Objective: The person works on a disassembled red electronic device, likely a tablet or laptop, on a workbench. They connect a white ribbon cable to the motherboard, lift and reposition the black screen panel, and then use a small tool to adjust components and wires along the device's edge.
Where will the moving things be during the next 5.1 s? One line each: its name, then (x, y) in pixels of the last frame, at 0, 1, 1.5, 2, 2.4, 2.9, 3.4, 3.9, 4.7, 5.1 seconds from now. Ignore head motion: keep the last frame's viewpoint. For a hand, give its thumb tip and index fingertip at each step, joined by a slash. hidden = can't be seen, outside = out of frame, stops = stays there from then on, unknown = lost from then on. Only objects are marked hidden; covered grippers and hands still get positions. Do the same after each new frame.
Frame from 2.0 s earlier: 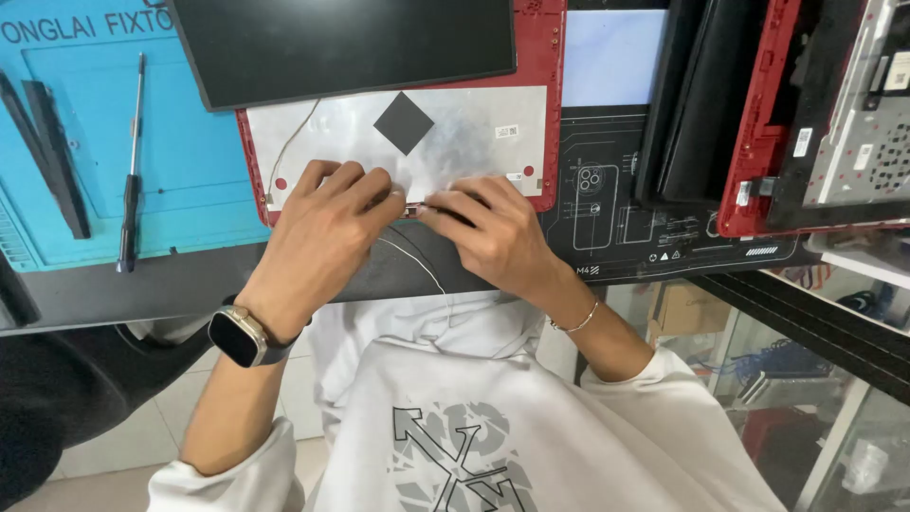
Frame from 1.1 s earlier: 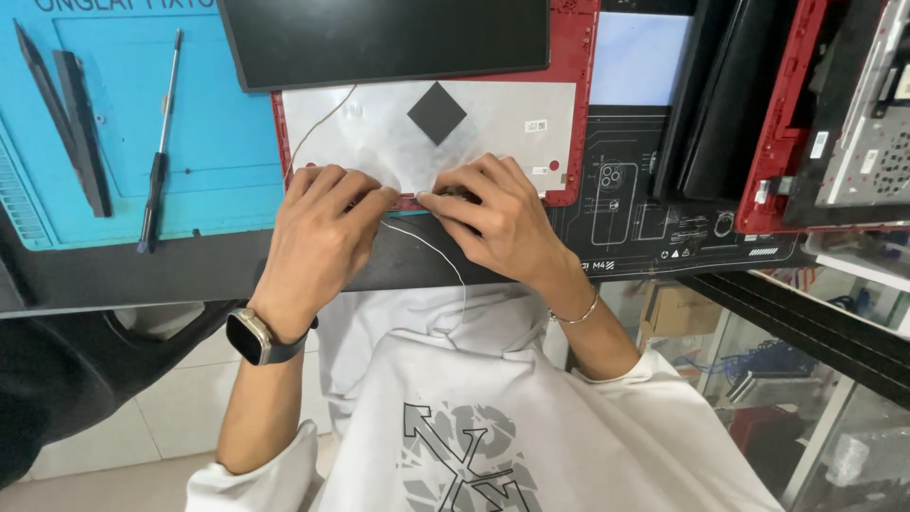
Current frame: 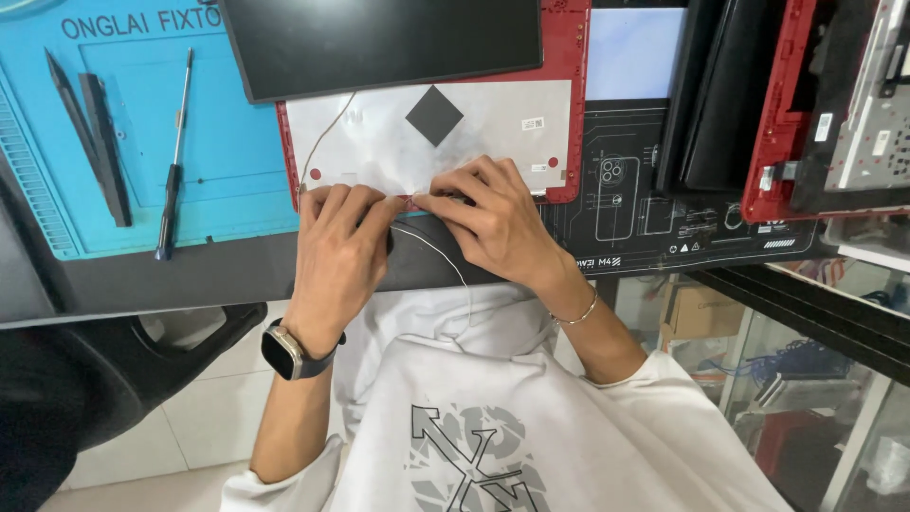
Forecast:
left hand: (381, 226)/(401, 200) (377, 210)/(376, 204) (363, 206)/(366, 194) (362, 211)/(373, 194) (362, 220)/(371, 204) (367, 214)/(369, 202) (343, 217)/(338, 204) (347, 205)/(346, 195) (349, 224)/(357, 199) (355, 227)/(358, 201)
right hand: (441, 214)/(419, 198) (444, 221)/(414, 200) (443, 214)/(402, 201) (437, 214)/(401, 197) (443, 219)/(414, 205) (439, 221)/(413, 202) (439, 210)/(391, 195) (440, 213)/(390, 197) (451, 219)/(378, 193) (445, 224)/(374, 193)

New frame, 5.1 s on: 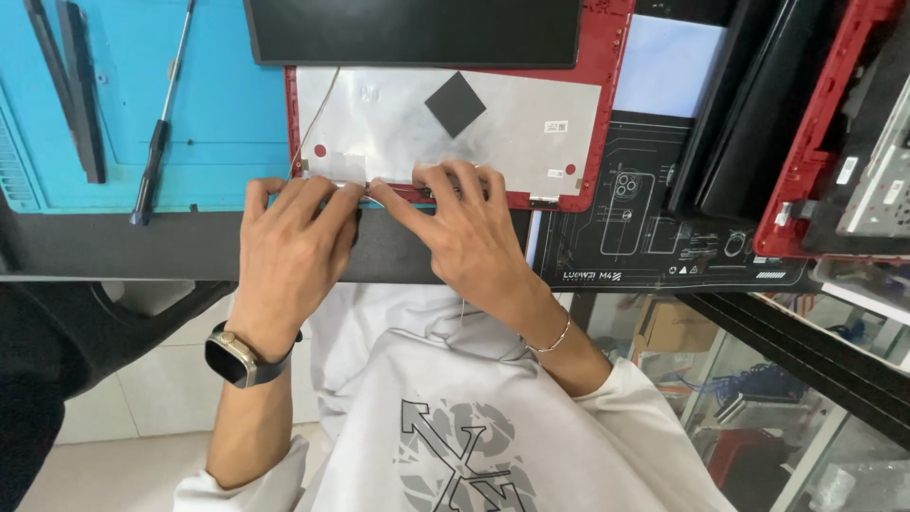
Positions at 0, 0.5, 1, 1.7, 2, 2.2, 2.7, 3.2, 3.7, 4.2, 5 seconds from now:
thin grey webcam cable: (301, 145) (275, 132) (281, 134) (294, 137) (301, 153) (306, 148) (295, 140) (291, 139) (286, 135) (285, 141) (281, 132)
left hand: (350, 214)/(357, 187) (341, 205)/(356, 179) (368, 198)/(374, 177) (354, 185)/(359, 172) (376, 210)/(377, 192) (366, 218)/(378, 196) (358, 219)/(377, 192) (367, 203)/(375, 181) (378, 187)/(367, 185) (375, 194)/(367, 191) (382, 178)/(374, 176)
right hand: (446, 221)/(376, 181) (452, 224)/(424, 209) (433, 214)/(418, 188) (433, 219)/(415, 199) (432, 220)/(414, 201) (436, 216)/(414, 198) (441, 221)/(407, 192) (439, 225)/(405, 195) (452, 234)/(416, 216) (459, 232)/(430, 200) (457, 232)/(425, 196)

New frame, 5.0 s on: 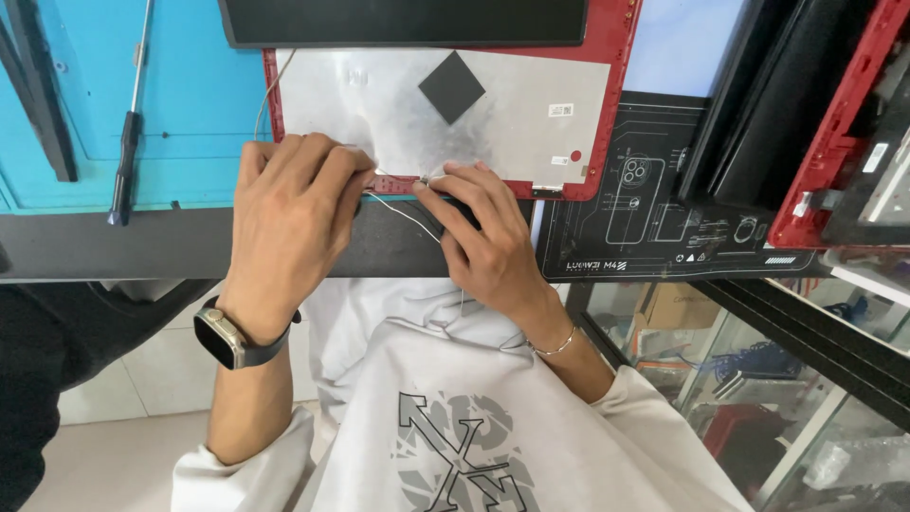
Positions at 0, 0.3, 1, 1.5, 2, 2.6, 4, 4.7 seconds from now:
thin grey webcam cable: (259, 122) (274, 118) (275, 114) (284, 89) (281, 107) (285, 126) (336, 161) (342, 165)
left hand: (371, 171)/(362, 168) (384, 185)/(386, 176) (398, 176)/(401, 168) (389, 160)/(375, 160) (362, 186)/(371, 175) (359, 205)/(375, 180) (403, 223)/(410, 185) (391, 218)/(399, 214)
right hand: (454, 224)/(419, 188) (457, 224)/(422, 185) (459, 224)/(420, 185) (457, 221)/(417, 189) (463, 221)/(422, 180) (457, 217)/(419, 180) (463, 203)/(430, 175) (462, 204)/(432, 181)

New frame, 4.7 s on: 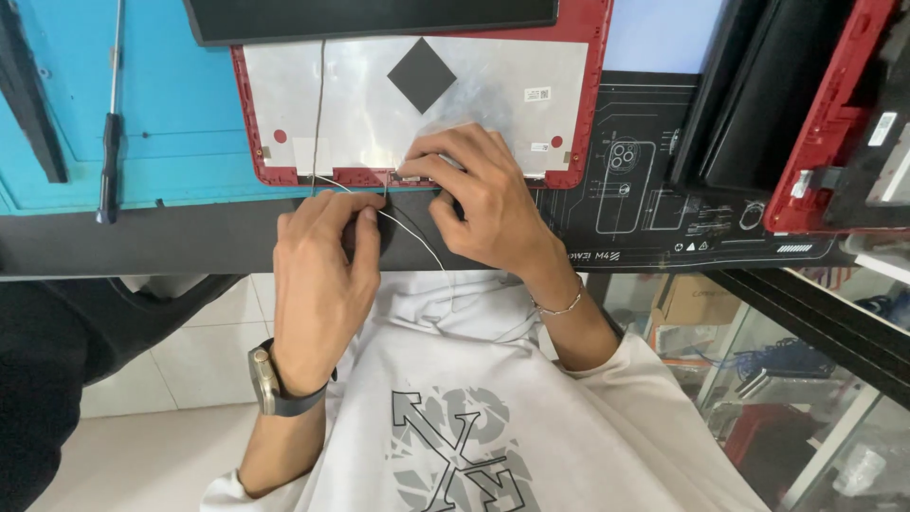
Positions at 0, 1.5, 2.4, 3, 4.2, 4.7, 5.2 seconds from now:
thin grey webcam cable: (314, 159) (334, 161) (323, 160) (313, 161) (321, 145) (322, 129) (321, 138)
left hand: (368, 211)/(377, 207) (372, 204)/(380, 194) (371, 216)/(377, 198) (359, 207)/(352, 209) (354, 174)/(340, 175) (342, 163)/(326, 172) (345, 170)/(326, 179)
right hand: (444, 195)/(409, 172) (450, 189)/(415, 161) (444, 195)/(407, 168) (436, 199)/(386, 178) (424, 198)/(384, 181) (440, 199)/(414, 191) (422, 198)/(374, 183)

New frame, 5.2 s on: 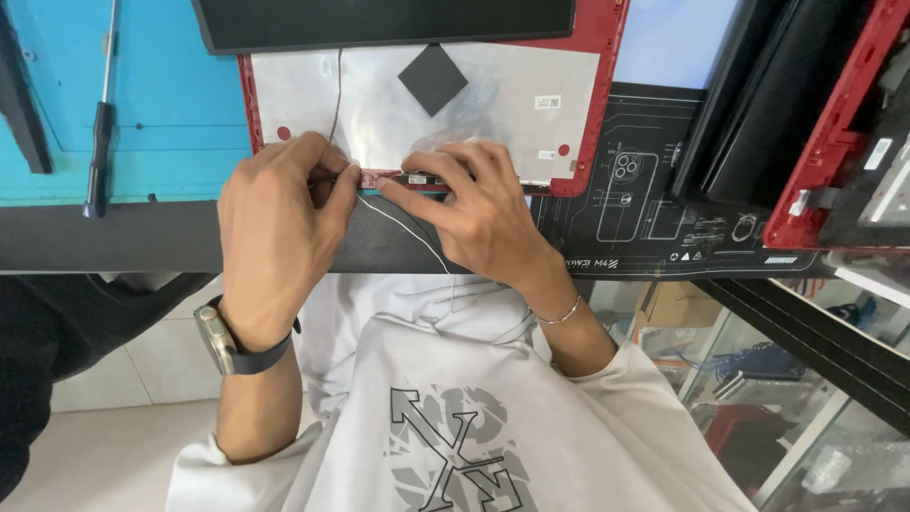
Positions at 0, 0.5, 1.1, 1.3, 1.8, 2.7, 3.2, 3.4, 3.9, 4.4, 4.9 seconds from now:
thin grey webcam cable: (331, 137) (329, 149) (329, 138) (336, 139) (327, 144) (313, 139) (314, 140) (319, 138) (305, 134) (293, 139) (258, 124)
left hand: (355, 170)/(336, 179) (348, 191)/(343, 188) (335, 169)/(332, 172) (351, 167)/(346, 173) (349, 192)/(345, 192) (325, 181)/(317, 180) (331, 176)/(319, 182) (334, 173)/(324, 179) (330, 173)/(319, 176) (325, 187)/(317, 186) (311, 204)/(323, 177)
right hand: (430, 200)/(383, 184) (440, 199)/(404, 179) (431, 200)/(391, 183) (435, 199)/(392, 182) (434, 198)/(391, 180) (431, 202)/(391, 181) (426, 203)/(384, 178) (422, 201)/(378, 170) (431, 198)/(362, 169) stops

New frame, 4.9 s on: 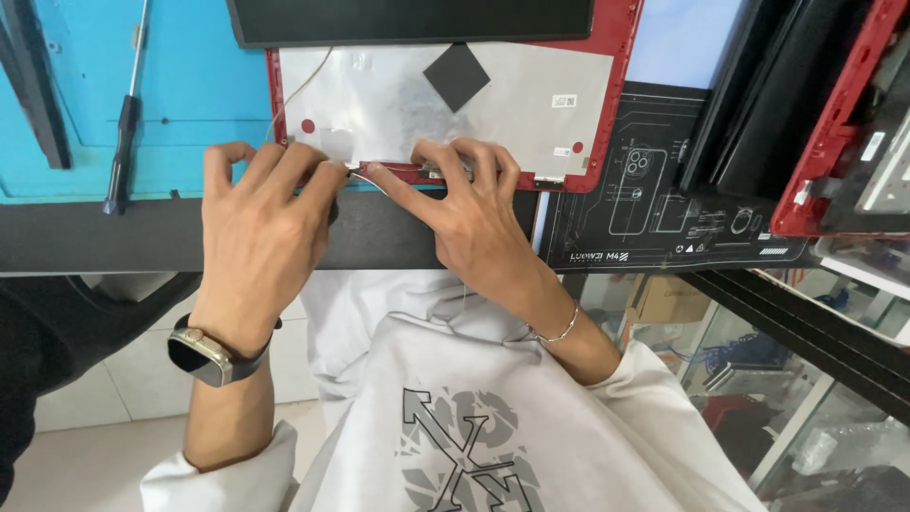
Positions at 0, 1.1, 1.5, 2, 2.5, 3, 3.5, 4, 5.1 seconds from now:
thin grey webcam cable: (274, 119) (274, 122) (271, 139) (271, 147) (283, 138) (276, 134) (276, 145) (266, 131) (261, 129)
thin white antenna wire: (381, 189) (416, 221) (387, 246) (352, 255) (355, 250) (355, 250) (376, 248) (355, 246) (355, 246)
left hand: (324, 200)/(338, 173) (377, 217)/(394, 184) (330, 234)/(345, 218) (334, 217)/(331, 195) (339, 219)/(329, 185) (323, 206)/(325, 179) (334, 223)/(348, 200) (312, 192)/(312, 184) (297, 161)/(284, 170)
right hand: (453, 204)/(372, 169) (404, 205)/(419, 160) (410, 193)/(420, 169) (414, 194)/(418, 171) (412, 194)/(420, 174) (413, 193)/(417, 171) (417, 193)/(401, 171) (414, 195)/(407, 172) (408, 206)/(353, 170)

